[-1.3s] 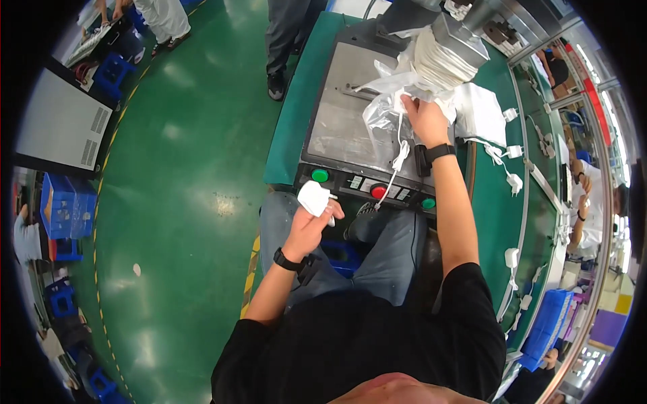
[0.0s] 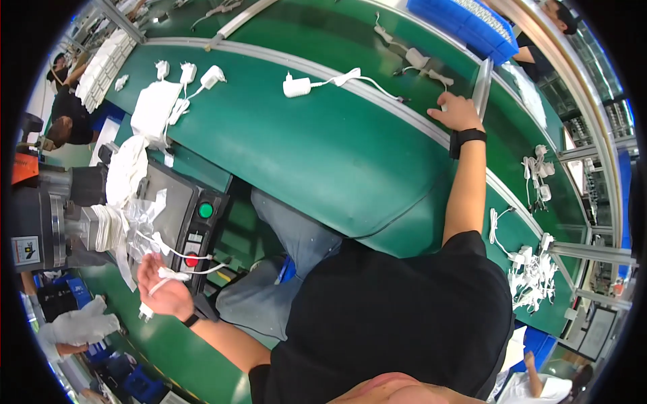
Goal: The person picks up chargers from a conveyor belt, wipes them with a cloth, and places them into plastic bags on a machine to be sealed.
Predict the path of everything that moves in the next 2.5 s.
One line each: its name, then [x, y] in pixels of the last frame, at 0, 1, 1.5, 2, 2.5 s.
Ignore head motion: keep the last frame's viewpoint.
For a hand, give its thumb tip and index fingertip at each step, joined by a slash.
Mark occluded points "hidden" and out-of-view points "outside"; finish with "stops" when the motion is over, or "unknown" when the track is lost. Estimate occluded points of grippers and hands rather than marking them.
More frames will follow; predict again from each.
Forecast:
white charger with cable: [148, 309] [158, 292] [204, 337] [198, 335] [178, 332]
white charger with cable: [136, 232] [142, 273] [185, 330] [179, 327] hidden
white charger with cable: [417, 59] [153, 202] [141, 213] [149, 231] [149, 231]
left hand: [140, 285]/[148, 263] [159, 280]/[163, 268] [188, 307]/[196, 294] [183, 301]/[189, 292] [165, 297]/[172, 288]
right hand: [433, 109]/[441, 100] [152, 203]/[158, 207] [148, 228]/[139, 213] [209, 222]/[209, 217] [448, 69]/[456, 64]

